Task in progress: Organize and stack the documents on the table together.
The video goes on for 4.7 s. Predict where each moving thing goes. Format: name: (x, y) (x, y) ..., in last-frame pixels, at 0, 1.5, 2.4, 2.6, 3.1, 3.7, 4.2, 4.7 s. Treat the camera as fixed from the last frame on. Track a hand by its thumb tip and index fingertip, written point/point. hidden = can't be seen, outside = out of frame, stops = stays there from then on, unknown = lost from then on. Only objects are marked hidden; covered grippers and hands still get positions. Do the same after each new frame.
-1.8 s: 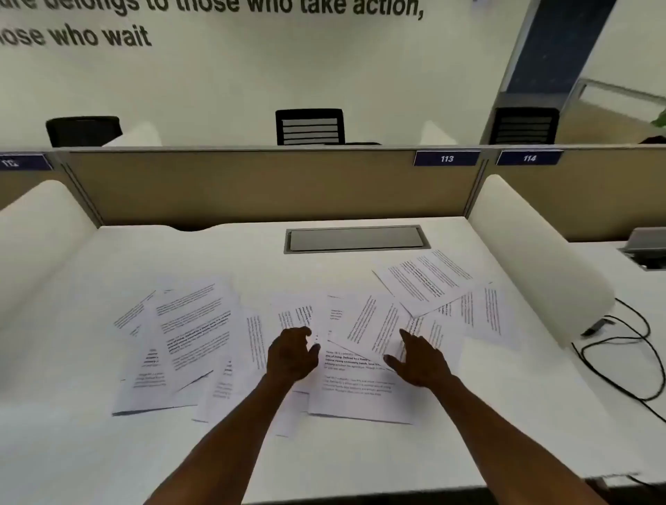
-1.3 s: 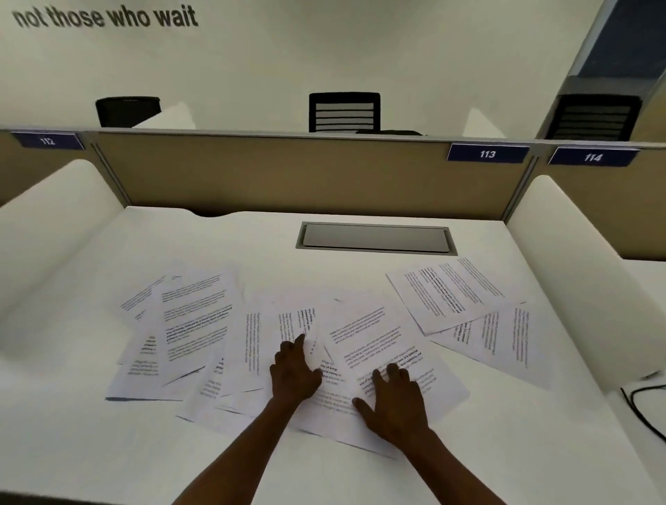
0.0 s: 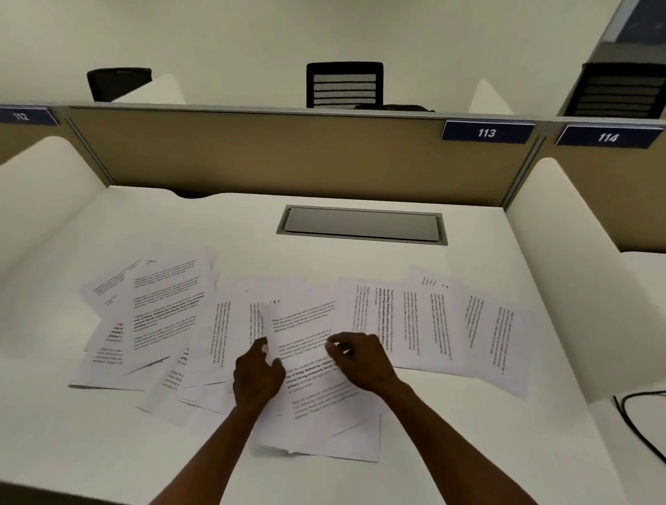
printed paper sheet: (317, 367) (289, 345) hidden hidden hidden hidden hidden hidden
printed paper sheet: (401, 325) (363, 360) (316, 373) (316, 365) (317, 369) (284, 320) hidden hidden
printed paper sheet: (483, 331) (483, 331) (483, 331) (483, 331) (440, 337) (326, 361) (325, 354) (354, 341)
left hand: (282, 359)/(269, 339) (273, 352)/(267, 336) (284, 358)/(261, 324) (282, 348)/(254, 321) (286, 351)/(260, 326) (272, 335)/(270, 336) (297, 357)/(295, 326) (304, 336)/(301, 306)
right hand: (329, 343)/(330, 340) (316, 399)/(320, 384) (374, 409)/(362, 383) (412, 364)/(421, 330) (421, 355)/(418, 340) (377, 379)/(360, 379) (389, 335)/(407, 326) (392, 333)/(397, 324)

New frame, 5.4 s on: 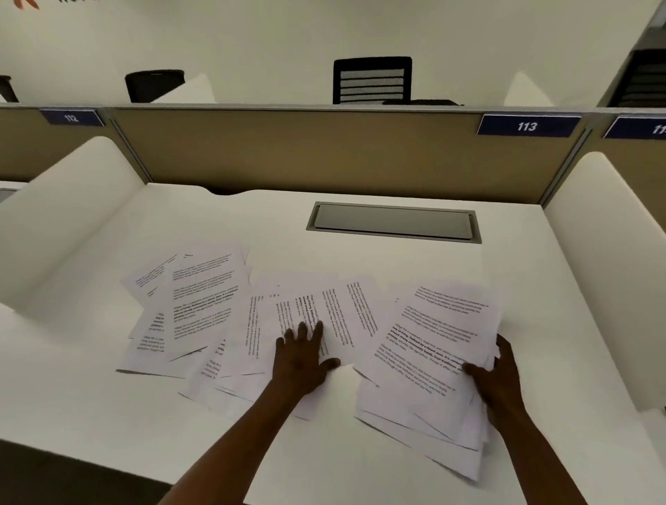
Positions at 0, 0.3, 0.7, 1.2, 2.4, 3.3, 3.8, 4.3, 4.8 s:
printed paper sheet: (432, 349) (455, 341) (454, 341) (433, 346) hidden hidden hidden hidden hidden
printed paper sheet: (323, 318) (315, 317) (313, 316) (305, 314) (383, 356) (395, 341) (395, 341) (395, 341) hidden
printed paper sheets: (253, 331) (253, 331) (253, 331) (253, 331) (253, 331) (273, 351) (275, 351) (290, 295) (386, 338)
left hand: (336, 357)/(315, 319) (333, 346)/(307, 316) (340, 351)/(326, 318) (321, 321)/(316, 283) (411, 334)/(387, 318) (257, 356)/(202, 339) (247, 350)/(236, 332) (278, 300)/(279, 259) (367, 333)/(351, 301)
right hand: (460, 368)/(486, 334) (481, 363)/(518, 332) (477, 363)/(515, 333) (459, 362)/(498, 330) (412, 320)/(402, 333) (417, 335)/(451, 298) (337, 371)/(344, 330) (342, 313)/(332, 320) (416, 326)/(432, 303)

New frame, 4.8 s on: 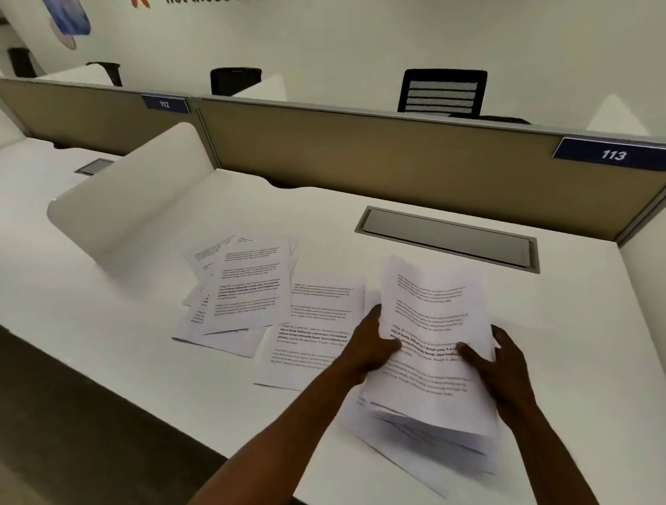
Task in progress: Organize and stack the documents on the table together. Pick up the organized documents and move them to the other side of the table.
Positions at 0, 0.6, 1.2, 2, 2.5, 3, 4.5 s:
printed paper sheet: (312, 331) (317, 331) (321, 324) (355, 314) (435, 339) (431, 361) (364, 309)
stack of printed documents: (248, 285) (248, 285) (248, 285) (248, 285) (248, 285) (248, 285) (231, 276)
left hand: (403, 342)/(391, 307) (331, 367)/(284, 335) (303, 341)/(275, 334) (340, 321)/(353, 299) (394, 362)/(387, 345) (376, 374)/(365, 355) (226, 277)/(214, 274)
right hand: (456, 345)/(476, 325) (465, 364)/(511, 346) (322, 407)/(327, 368) (385, 332)/(376, 341) (475, 337)/(488, 326) (469, 353)/(508, 340) (239, 333)/(258, 315)

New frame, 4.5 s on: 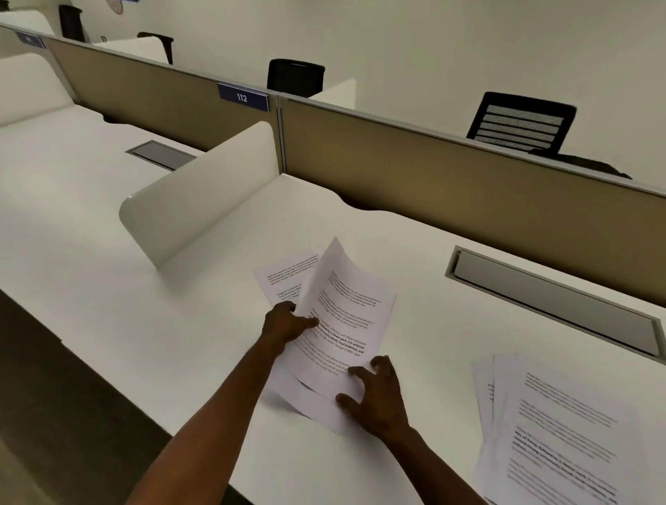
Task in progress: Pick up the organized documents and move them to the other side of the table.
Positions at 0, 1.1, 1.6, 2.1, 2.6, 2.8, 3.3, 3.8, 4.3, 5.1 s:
stack of printed documents: (338, 328) (380, 339) (352, 358) (351, 372) (432, 391) (514, 438) outside outside outside (438, 455)
left hand: (320, 321)/(301, 311) (314, 364)/(316, 347) (323, 355)/(305, 332) (328, 338)/(317, 331) (396, 344)/(396, 321) (473, 382)/(462, 360) (555, 469)/(511, 428) (543, 431)/(484, 408) (521, 453)/(501, 396) (415, 417)/(402, 379)
right hand: (336, 396)/(350, 370) (406, 326)/(411, 308) (373, 344)/(383, 332) (380, 350)/(388, 335) (478, 377)/(479, 360) (562, 422)/(563, 402) outside/(655, 481) (615, 499)/(647, 480) (587, 487)/(605, 458) (463, 411)/(477, 400)

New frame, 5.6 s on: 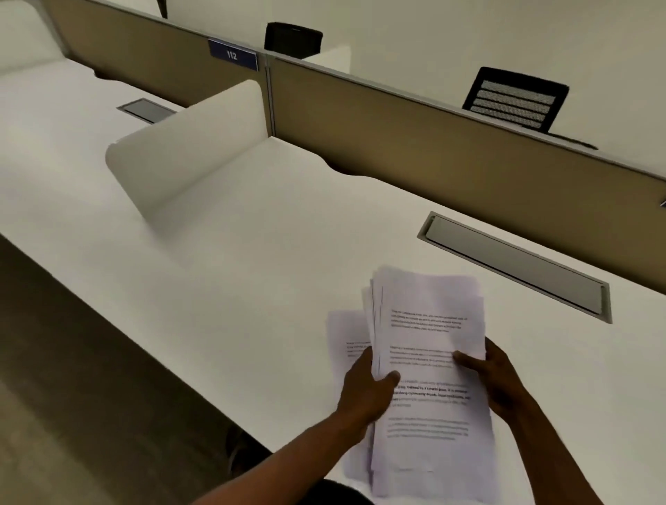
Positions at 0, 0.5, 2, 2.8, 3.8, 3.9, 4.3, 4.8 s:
stack of printed documents: (429, 387) (401, 386) (331, 265) (323, 238) (325, 264) (325, 258) (310, 263) (328, 263)
left hand: (399, 370)/(392, 345) (376, 356)/(359, 341) (295, 265)/(292, 244) (290, 253)/(279, 231) (304, 271)/(294, 252) (300, 261)/(271, 230) (294, 212)/(294, 210) (272, 248)/(273, 242)
right hand: (451, 357)/(454, 337) (417, 352)/(424, 329) (352, 277)/(358, 265) (354, 258)/(361, 244) (347, 286)/(352, 272) (353, 277)/(356, 265) (357, 257)/(350, 247) (377, 275)/(380, 261)

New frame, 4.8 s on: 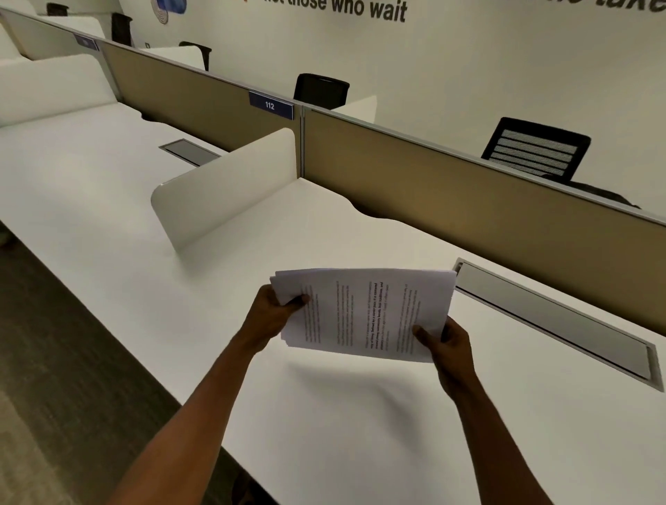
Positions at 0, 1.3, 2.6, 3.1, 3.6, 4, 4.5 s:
stack of printed documents: (364, 314) (367, 295) (361, 312) (358, 305) (351, 322) (358, 323) (336, 276)
left hand: (309, 297)/(310, 290) (353, 275)/(350, 275) (343, 272)/(328, 206) (306, 274)/(307, 274) (303, 310)/(303, 303) (300, 291)/(272, 253) (311, 258)/(311, 252)
right hand: (413, 329)/(416, 314) (419, 285)/(415, 277) (398, 319)/(392, 309) (409, 336)/(423, 300) (396, 347)/(402, 332) (406, 334)/(409, 319) (387, 248)/(384, 239)

